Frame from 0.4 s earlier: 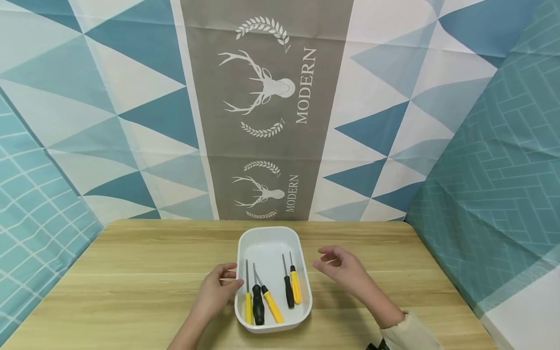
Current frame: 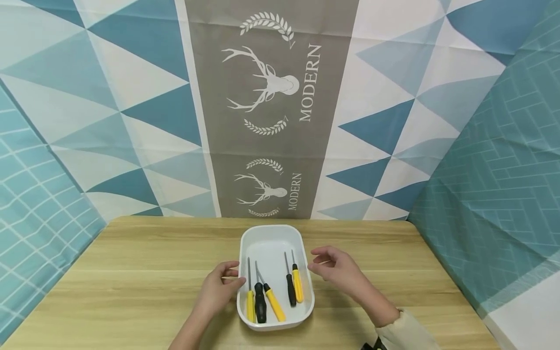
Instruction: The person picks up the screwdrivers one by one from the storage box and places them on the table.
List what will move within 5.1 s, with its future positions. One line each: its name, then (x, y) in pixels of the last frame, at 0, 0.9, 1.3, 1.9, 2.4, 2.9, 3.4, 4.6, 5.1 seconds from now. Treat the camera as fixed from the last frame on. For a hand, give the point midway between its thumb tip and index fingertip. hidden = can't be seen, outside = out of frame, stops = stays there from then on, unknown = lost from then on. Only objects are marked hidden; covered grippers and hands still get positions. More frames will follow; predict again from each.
right hand: (304, 261) (277, 276) (272, 280) (266, 286) (264, 292) (262, 295) (263, 295) (269, 301) (265, 295)

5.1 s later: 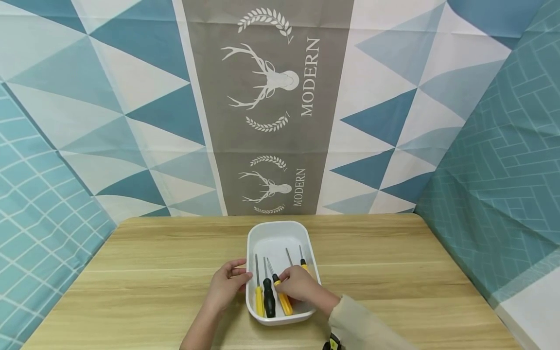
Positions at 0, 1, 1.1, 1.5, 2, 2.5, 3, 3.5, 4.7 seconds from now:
yellow screwdriver with black collar: (280, 290) (284, 283) (284, 282) (289, 279) (295, 274) (305, 270) (311, 269) (317, 266) (326, 265)
right hand: (272, 291) (274, 281) (276, 280) (281, 276) (287, 271) (298, 268) (303, 266) (309, 263) (319, 263)

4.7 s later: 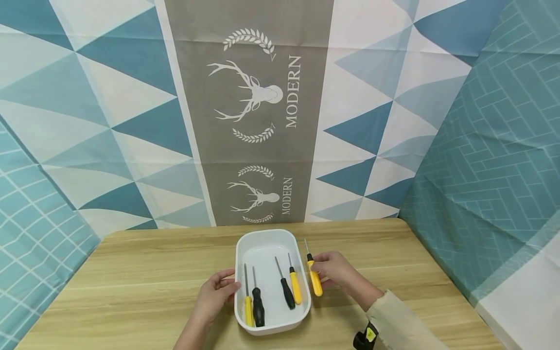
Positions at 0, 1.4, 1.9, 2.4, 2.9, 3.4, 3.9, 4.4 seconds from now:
yellow screwdriver with black collar: (313, 270) (328, 274) (333, 278) stops
right hand: (307, 268) (325, 273) (329, 276) (332, 279) stops

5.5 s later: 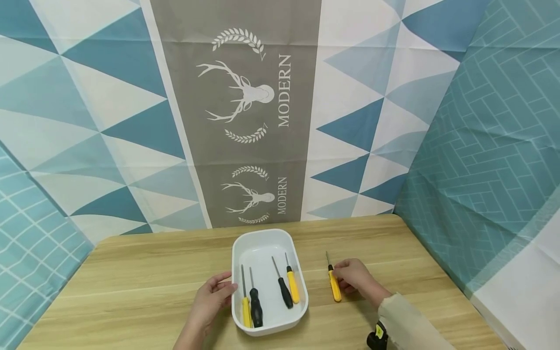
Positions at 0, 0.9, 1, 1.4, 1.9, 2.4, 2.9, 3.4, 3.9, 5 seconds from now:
right hand: (331, 274) (328, 268) (328, 267) (321, 265) (313, 266) (308, 267) (301, 268) (293, 270) (284, 273) (264, 284)

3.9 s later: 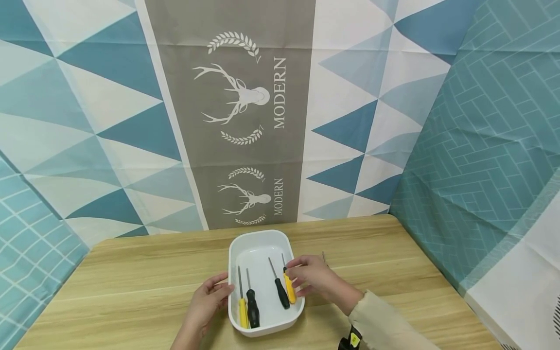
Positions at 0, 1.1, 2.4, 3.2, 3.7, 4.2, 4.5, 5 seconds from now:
right hand: (280, 274) (260, 285) (251, 293) (246, 297) (244, 298) (244, 298) (243, 300) (244, 303)

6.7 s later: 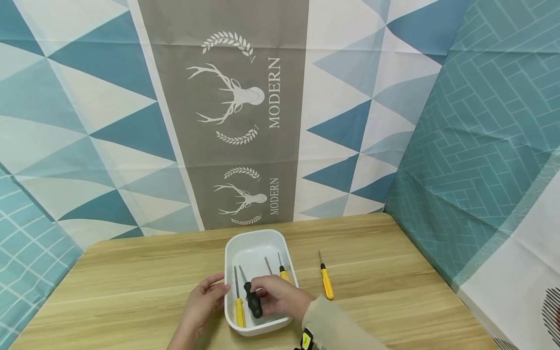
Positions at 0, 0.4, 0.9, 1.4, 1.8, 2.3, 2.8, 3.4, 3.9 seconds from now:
large black-handled screwdriver: (250, 293) (259, 288) (260, 287) (264, 284) (268, 282) (270, 277) (273, 275) (280, 268) (288, 266)
right hand: (244, 294) (244, 293) (247, 291) (251, 288) (255, 286) (258, 281) (261, 276) (269, 270) (276, 267)

